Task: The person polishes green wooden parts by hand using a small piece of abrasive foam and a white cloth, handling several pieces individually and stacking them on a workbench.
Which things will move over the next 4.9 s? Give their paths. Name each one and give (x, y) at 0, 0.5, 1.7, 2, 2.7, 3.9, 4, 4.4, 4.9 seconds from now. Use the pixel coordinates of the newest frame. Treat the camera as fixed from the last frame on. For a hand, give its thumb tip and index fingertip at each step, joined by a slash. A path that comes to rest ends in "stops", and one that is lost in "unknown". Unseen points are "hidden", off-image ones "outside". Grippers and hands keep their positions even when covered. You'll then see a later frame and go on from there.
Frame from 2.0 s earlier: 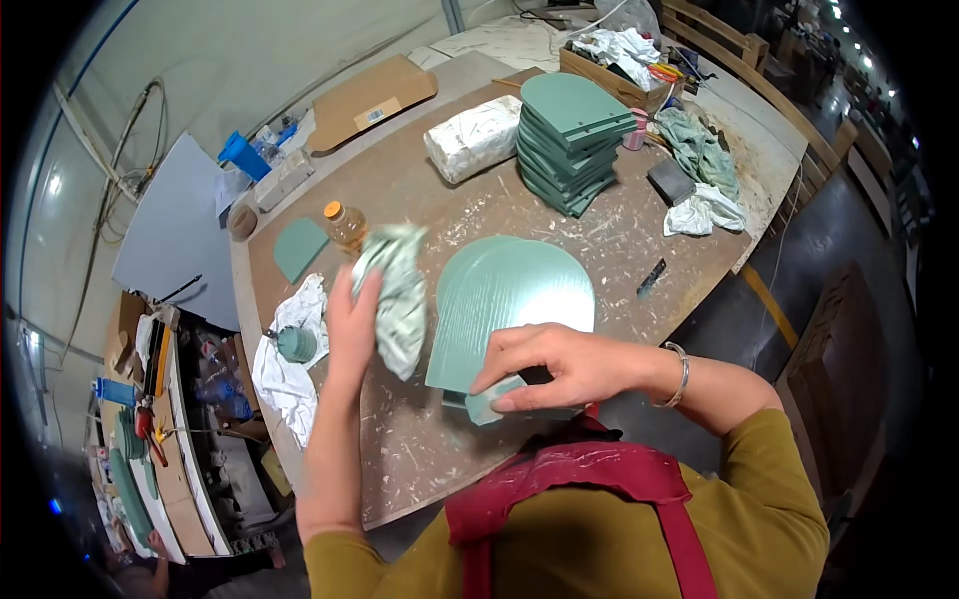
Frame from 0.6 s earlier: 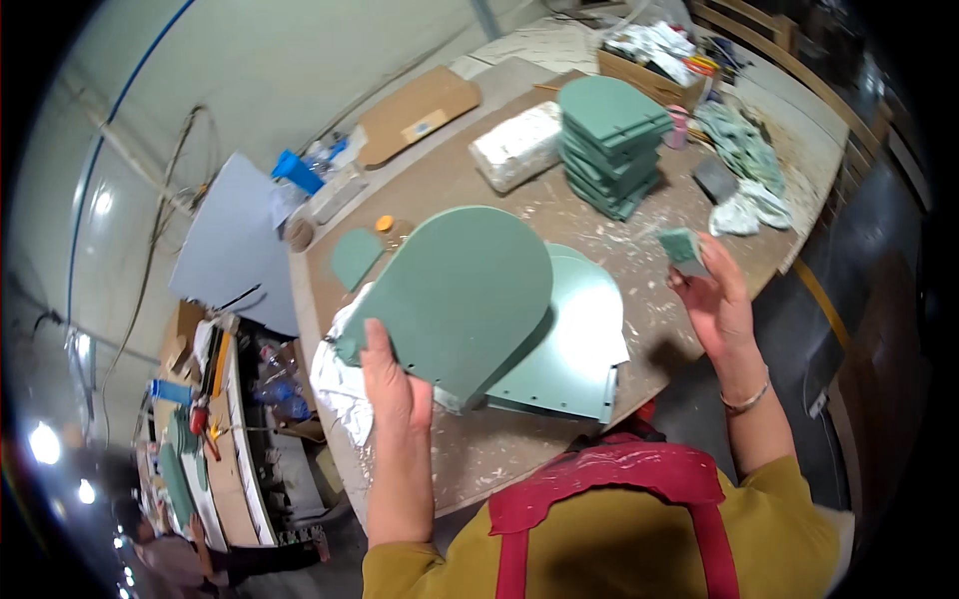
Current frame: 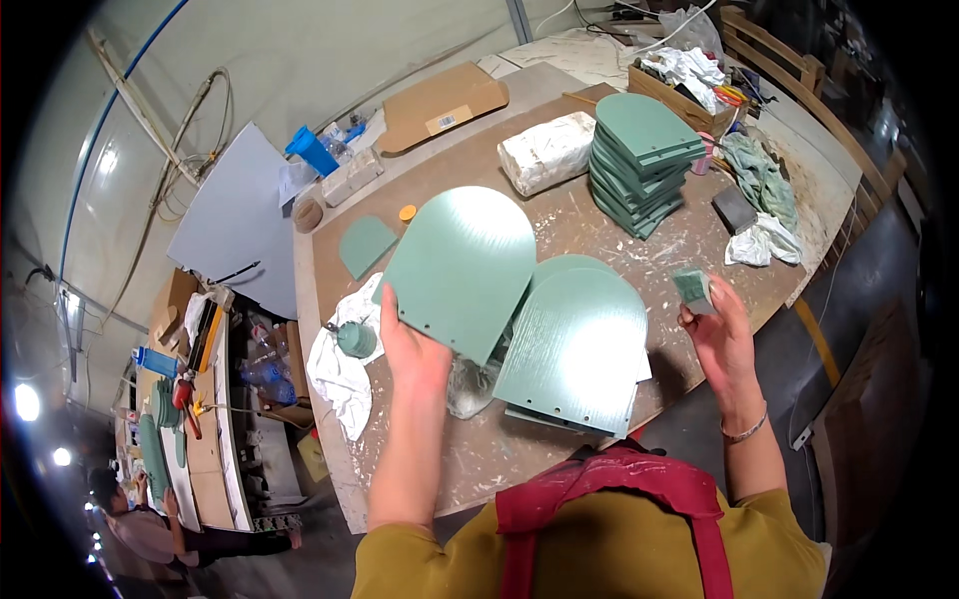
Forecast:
small green-stained foam sponge: (692, 291) (704, 307) (692, 345) (677, 338) (680, 323) (636, 314) (638, 312) (632, 266) (622, 236)
green arched wooden panel: (460, 270) (523, 222) (544, 226) stops
left hand: (385, 283)/(414, 257) (477, 211)/(485, 213) (540, 277)/(536, 252) (490, 332)/(492, 312) (513, 300)/(517, 278) (535, 404)/(540, 396) (524, 393)/(530, 385) (502, 288)/(506, 276) (631, 394)/(613, 328)
right hand: (717, 288)/(695, 275) (726, 307)/(707, 297) (709, 350)/(688, 343) (692, 343)/(673, 337) (700, 332)/(669, 319) (642, 319)/(631, 331) (646, 320)/(633, 330) (653, 265)/(623, 261) (634, 238)/(614, 226)

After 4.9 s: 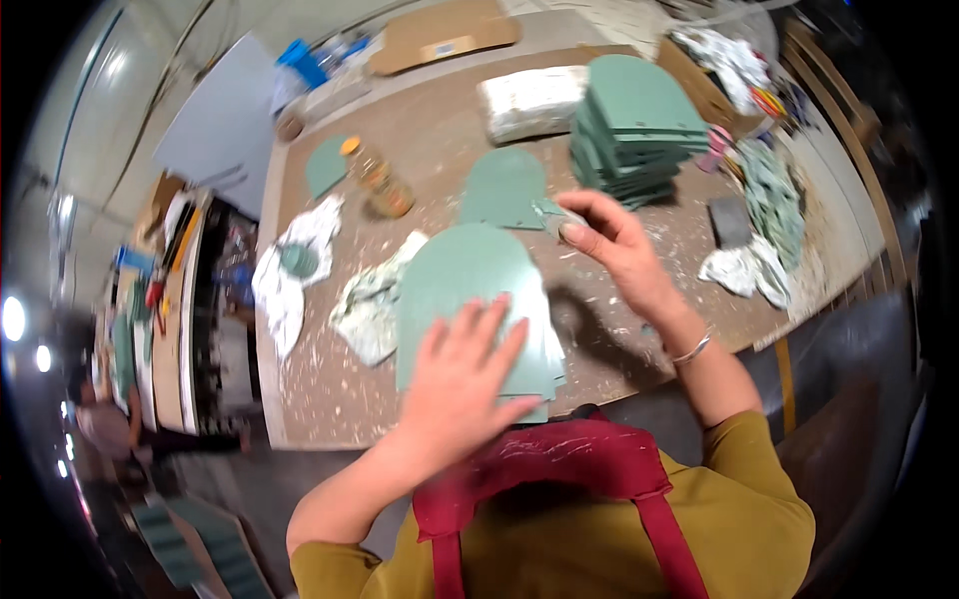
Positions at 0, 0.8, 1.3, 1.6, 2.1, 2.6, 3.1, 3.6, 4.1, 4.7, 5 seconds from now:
small green-stained foam sponge: (557, 219) (393, 376) (397, 323) (386, 328) (394, 295) (390, 303) (392, 325) (407, 252) (407, 255) (375, 173) (306, 237)
left hand: (524, 396)/(519, 321) (559, 394)/(541, 320) (558, 392)/(541, 321) (555, 390)/(537, 321) (558, 390)/(541, 320) (559, 390)/(539, 321) (545, 368)/(527, 301) (546, 363)/(530, 301) (548, 363)/(531, 298) (379, 343)/(376, 331) (254, 256)/(256, 253)
right hand: (568, 226)/(555, 204) (400, 374)/(385, 381) (406, 323)/(389, 328) (392, 323)/(378, 324) (408, 289)/(392, 280) (406, 297)/(389, 286) (400, 321)/(392, 308) (417, 247)/(407, 235) (412, 261)/(406, 246) (372, 173)/(381, 162) (308, 246)/(315, 234)

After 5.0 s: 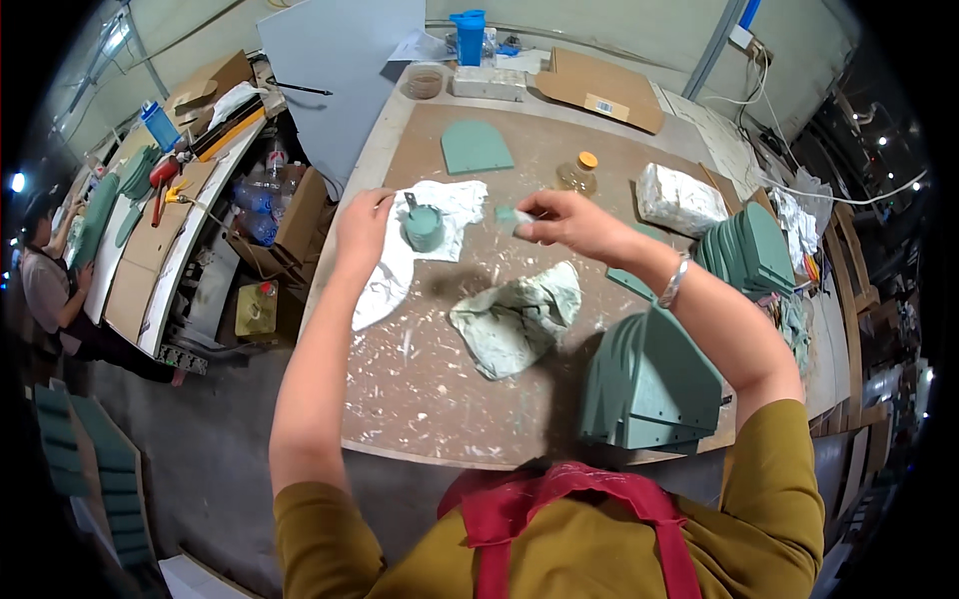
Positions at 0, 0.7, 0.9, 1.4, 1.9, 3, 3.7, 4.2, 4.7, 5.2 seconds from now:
small green-stained foam sponge: (512, 219) (444, 206) (430, 212) (441, 210) (452, 213) (476, 202) (668, 310) (610, 388) (609, 351) (626, 319)
left hand: (391, 197)/(388, 195) (410, 172)/(406, 176) (411, 174)/(410, 177) (406, 176)/(405, 180) (415, 192)/(416, 192) (420, 193)/(414, 181) (697, 439)/(715, 386) (693, 431)/(709, 385) (686, 438)/(706, 389) (686, 437)/(705, 390)
right hand: (520, 231)/(516, 221) (465, 208)/(454, 198) (448, 210)/(439, 204) (454, 214)/(447, 203) (463, 204)/(455, 219) (492, 189)/(480, 214) (688, 321)/(664, 291) (627, 387)/(596, 381) (624, 351)/(591, 348) (638, 319)/(610, 309)

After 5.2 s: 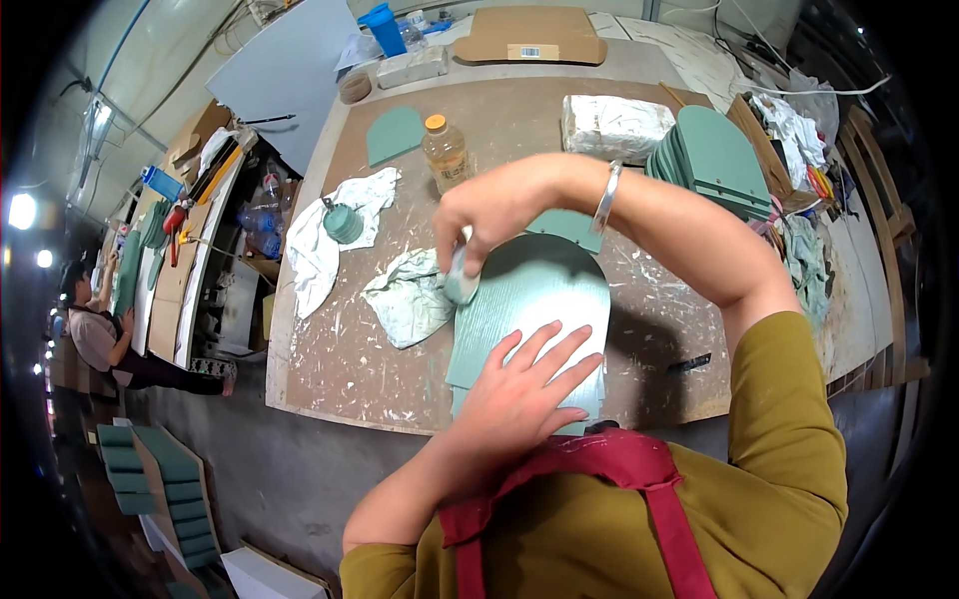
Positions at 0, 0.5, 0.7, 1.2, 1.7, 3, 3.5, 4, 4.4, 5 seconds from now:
small green-stained foam sponge: (462, 279) (463, 280) (467, 267) (492, 245) (586, 240) (605, 421) (625, 439) (548, 406) (537, 458) (487, 442)
right hand: (470, 277)/(447, 270) (473, 283)/(455, 270) (477, 267)/(460, 256) (501, 242)/(492, 229) (596, 244)/(595, 227) (611, 428)/(617, 395) (622, 458)/(637, 419) (542, 435)/(544, 391) (530, 485)/(541, 446) (479, 461)/(503, 435)

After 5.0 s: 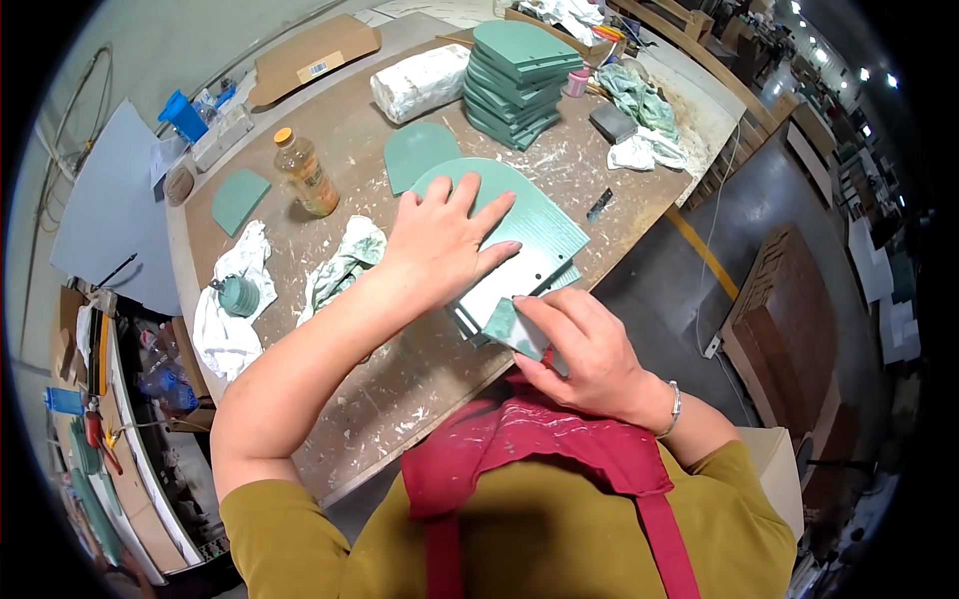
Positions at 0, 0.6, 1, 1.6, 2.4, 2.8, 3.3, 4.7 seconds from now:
small green-stained foam sponge: (514, 326) (558, 281) (554, 293) (542, 171) (523, 171) (509, 191) (482, 212) (432, 272)
green-stained white cloth: (342, 267) (342, 267) (342, 267) (333, 270) (465, 248) (407, 206) (378, 196) (476, 121)
left hand: (507, 248)/(504, 197) (495, 251)/(497, 199) (499, 252)/(501, 200) (339, 286)/(323, 272) (469, 325)/(468, 289) (415, 219)/(391, 215) (384, 177)/(372, 164) (486, 111)/(464, 106)
right hand: (521, 355)/(523, 302) (565, 307)/(572, 264) (557, 317)/(566, 274) (571, 172)/(536, 168) (544, 168)/(517, 175) (527, 184)/(501, 188) (495, 212)/(474, 210) (446, 279)/(427, 266)

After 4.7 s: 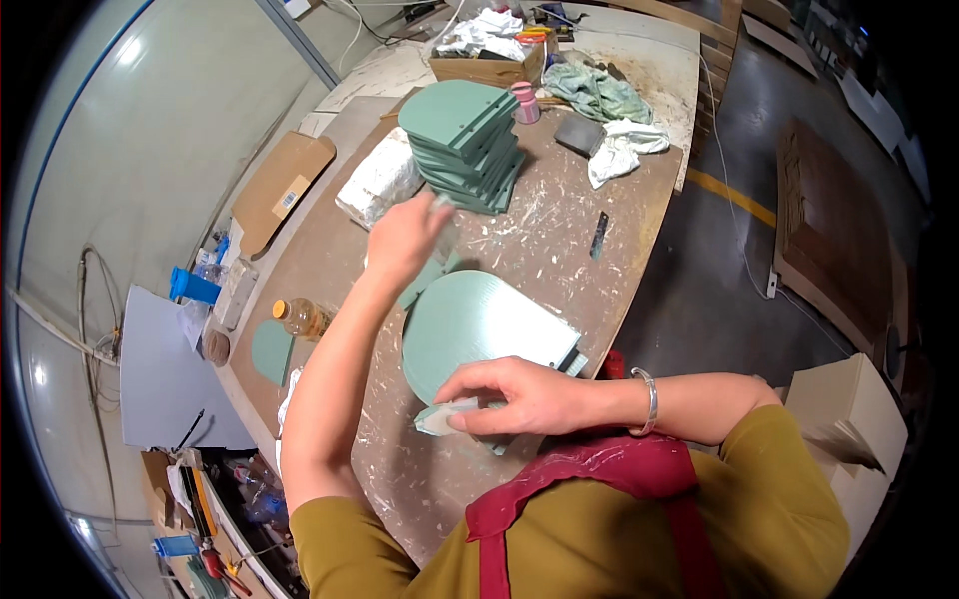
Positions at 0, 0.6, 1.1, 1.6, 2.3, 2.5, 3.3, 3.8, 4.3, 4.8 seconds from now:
small green-stained foam sponge: (445, 416) (353, 282) (369, 341) (369, 334) (373, 327) (372, 325) (429, 385) (389, 338) (513, 381) (515, 384)
green-stained white cloth: (441, 232) (455, 302) (516, 331) (502, 418) (461, 471) (391, 473) (403, 467) (403, 467) (384, 410) (350, 370)
left hand: (448, 211)/(427, 212) (489, 318)/(445, 292) (580, 360)/(572, 319) (504, 444)/(483, 430) (444, 469)/(437, 464) (373, 464)/(378, 471) (562, 368)/(523, 341) (505, 396)/(479, 376) (393, 415)/(377, 418) (352, 364)/(344, 380)
right hand: (456, 424)/(442, 407) (352, 260)/(361, 281) (364, 332)/(378, 339) (364, 325)/(374, 335) (371, 314)/(371, 332) (369, 310)/(369, 330) (441, 379)/(412, 376) (405, 342)/(383, 329) (526, 372)/(500, 390) (527, 377)/(502, 392)

